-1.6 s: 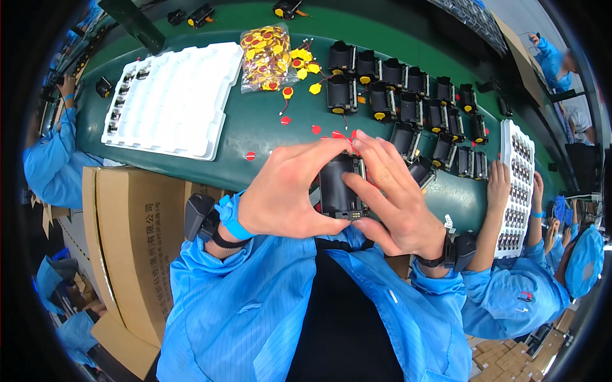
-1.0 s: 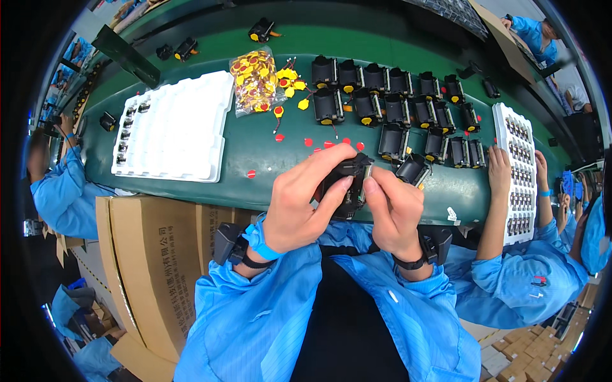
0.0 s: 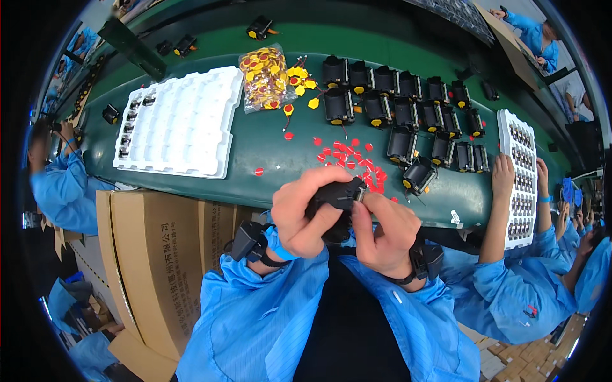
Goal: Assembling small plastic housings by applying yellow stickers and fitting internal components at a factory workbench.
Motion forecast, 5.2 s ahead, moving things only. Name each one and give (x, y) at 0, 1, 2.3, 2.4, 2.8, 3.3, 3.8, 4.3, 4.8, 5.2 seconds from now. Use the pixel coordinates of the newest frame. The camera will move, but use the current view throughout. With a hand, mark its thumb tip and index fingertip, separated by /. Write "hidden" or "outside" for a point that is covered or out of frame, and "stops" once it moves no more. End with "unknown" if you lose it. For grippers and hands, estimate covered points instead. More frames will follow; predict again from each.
black plastic housing: (337, 202) (338, 36) (332, 32) stops
black plastic housing: (164, 47) (146, 71) (260, 139) (264, 142) (264, 142) (264, 142) (264, 142) (264, 142) (256, 140) (335, 171)
yellow sticker with wire: (288, 110) (288, 110) (284, 109) (288, 113) (330, 193) (372, 193) (366, 206) (436, 190) (389, 192) (355, 185)
left hand: (338, 202)/(345, 174) (185, 30)/(185, 28) (266, 157)/(260, 156) (263, 156)/(258, 155) (329, 184)/(330, 193) (361, 202)/(366, 207) (354, 206)/(358, 217) (345, 194)/(337, 189) (277, 159)/(267, 151) (341, 190)/(341, 169)
right hand: (356, 203)/(359, 200) (377, 35)/(387, 41) (293, 121)/(294, 114) (297, 122)/(298, 115) (336, 205)/(338, 200) (380, 191)/(369, 204) (373, 203)/(366, 218) (438, 194)/(430, 205) (399, 195)/(393, 202) (368, 189)/(372, 192)

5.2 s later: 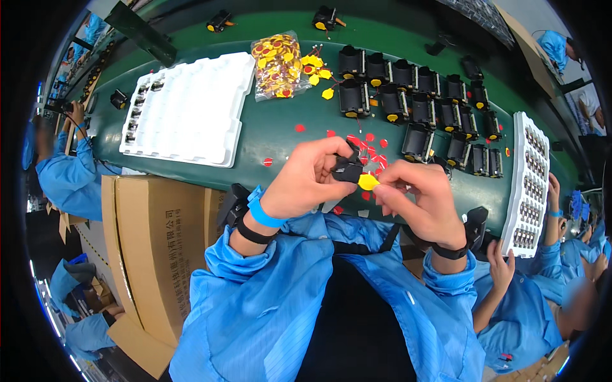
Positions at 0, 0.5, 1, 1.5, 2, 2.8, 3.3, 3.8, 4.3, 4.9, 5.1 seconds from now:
black plastic housing: (348, 164) (361, 164) (361, 177) (339, 195) (305, 152) (303, 149) (303, 149) (334, 172) (352, 181) (357, 189) (356, 194)
yellow sticker with wire: (368, 181) (367, 184) (365, 209) (343, 208) hidden hidden hidden hidden hidden hidden hidden
black and metal roller mechanism: (158, 86) (158, 86) (158, 86) (158, 86) (158, 86) (192, 75) (362, 191) (372, 170) (371, 176) (383, 188) (379, 193)
left hand: (353, 184)/(353, 163) (355, 196)/(367, 174) (363, 205)/(362, 187) (341, 222)/(343, 192) (302, 177)/(300, 154) (194, 98)/(194, 91) (311, 194)/(303, 160) (323, 195)/(329, 139) (331, 206)/(348, 144) (346, 213)/(358, 156) (348, 219)/(359, 156)
right hand: (381, 186)/(385, 189) (378, 186)/(386, 187) (371, 189)/(387, 150) (338, 214)/(356, 165) (373, 165)/(368, 133) (357, 195)/(350, 176) (353, 218)/(354, 175) (359, 210)/(371, 148) (364, 211)/(366, 165) (382, 222)/(383, 184) (379, 231)/(382, 191)

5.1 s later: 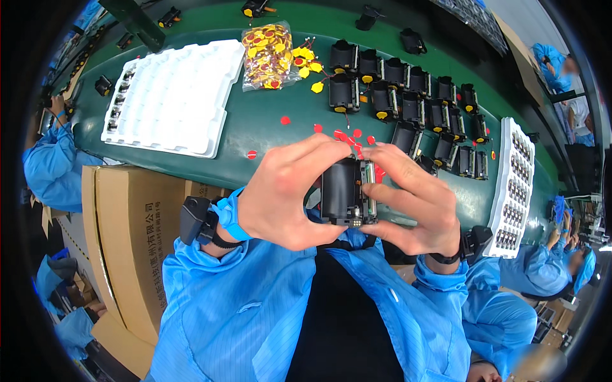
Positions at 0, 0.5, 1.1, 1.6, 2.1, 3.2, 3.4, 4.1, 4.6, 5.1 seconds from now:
black plastic housing: (344, 191) (362, 192) (347, 186) (347, 190) (462, 75) (401, 37) stops
yellow sticker with wire: hidden hidden hidden hidden (457, 81) (397, 41) stops
yellow sticker with wire: hidden hidden hidden hidden hidden (323, 136) (353, 164) (365, 181) (430, 181) (397, 201)
black and metal roller mechanism: (367, 190) (388, 182) (382, 190) (383, 189) hidden hidden hidden hidden hidden hidden
left hand: (335, 216)/(350, 152) (347, 219)/(371, 162) (355, 190)/(363, 163) (367, 199)/(368, 154) (168, 136)/(164, 128) (309, 140)/(322, 126) (336, 180)/(348, 160) (358, 185)/(361, 189) (331, 138)/(330, 126) (334, 124)/(332, 124)
right hand: (367, 229)/(372, 188) (375, 196)/(374, 173) (372, 198)/(379, 174) (373, 193)/(386, 198) (463, 67)/(471, 68) (357, 169)/(353, 170) (355, 171)/(344, 187) (378, 178)/(365, 199) (441, 180)/(426, 192) (405, 198)/(402, 207)

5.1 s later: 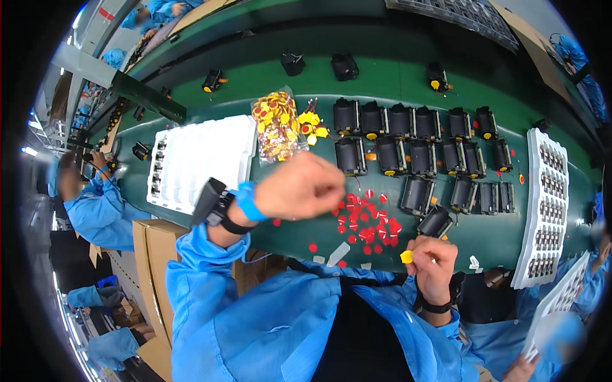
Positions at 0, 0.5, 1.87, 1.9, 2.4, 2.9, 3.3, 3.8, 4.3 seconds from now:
black plastic housing: (293, 63) (279, 65) (358, 234) (358, 235) (302, 210) (308, 215) stops
yellow sticker with wire: (406, 257) (408, 255) (365, 245) (365, 247) hidden hidden hidden hidden hidden
black and metal roller mechanism: (155, 189) (155, 189) (155, 189) (155, 189) (155, 189) (157, 189) (158, 189) (152, 194) (293, 254)
left hand: (337, 196)/(335, 196) (271, 63)/(268, 50) (362, 258)/(360, 245) (361, 259)/(359, 247) (313, 232)/(309, 226) (151, 180)/(152, 175) (161, 190)/(162, 186) (159, 192)/(157, 191) (293, 251)/(304, 248)
right hand: (413, 255)/(413, 262) (416, 253)/(413, 253) (372, 244)/(379, 237) (371, 245)/(379, 233) (362, 244)/(367, 202) (408, 257)/(408, 240) (397, 257)/(394, 248) (375, 258)/(371, 253) (301, 275)/(287, 258)

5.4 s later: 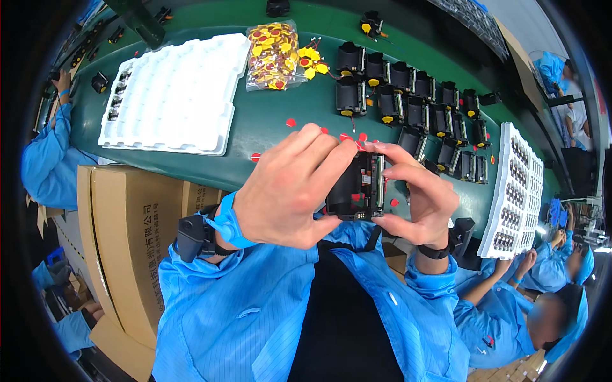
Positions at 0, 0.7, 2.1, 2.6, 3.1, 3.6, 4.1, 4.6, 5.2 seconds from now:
black plastic housing: (352, 186) (358, 190) (364, 210) (377, 197) (374, 199) (373, 212) (366, 214) (409, 34) (405, 34)
black and metal roller mechanism: (377, 184) (405, 195) (413, 218) (442, 202) (449, 219) (443, 238) (436, 236) (436, 24) hidden
left hand: (330, 210)/(350, 148) (348, 228)/(363, 148) (349, 238)/(372, 168) (367, 224)/(389, 162) (375, 200)/(383, 173) (367, 211)/(379, 186) (357, 211)/(370, 181) (307, 148)/(266, 90) (213, 82)/(207, 81)
right hand: (379, 217)/(389, 167) (381, 224)/(386, 181) (383, 235)/(391, 201) (387, 192)/(387, 185) (392, 205)/(397, 190) (387, 216)/(392, 202) (373, 213)/(380, 210) (414, 45)/(427, 59) (433, 33)/(447, 44)

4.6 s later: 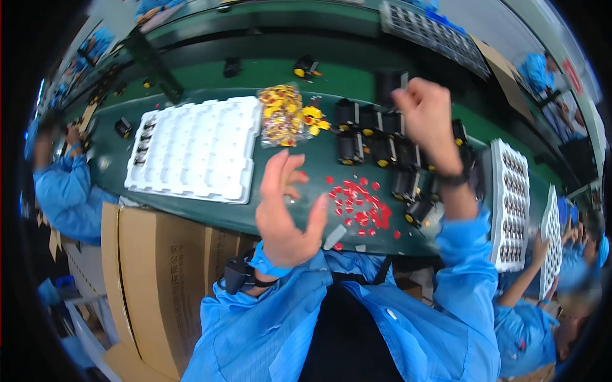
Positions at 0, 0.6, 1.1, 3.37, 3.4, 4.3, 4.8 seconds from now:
black plastic housing: (231, 67) (231, 67) (226, 72) (284, 171) stops
yellow sticker with wire: hidden hidden hidden (415, 252) (415, 252) (383, 240) (442, 237)
left hand: (317, 193)/(285, 150) (237, 140)/(232, 139) (225, 73)/(224, 69) (356, 257)/(369, 246) (354, 253)/(368, 243) (377, 245)/(379, 248) (372, 208)/(370, 202)
right hand: (398, 94)/(410, 104) (417, 75)/(430, 82) (392, 243)/(394, 238) (414, 255)/(418, 248) (416, 257)/(419, 250) (389, 241)/(388, 235) (450, 239)/(448, 232)

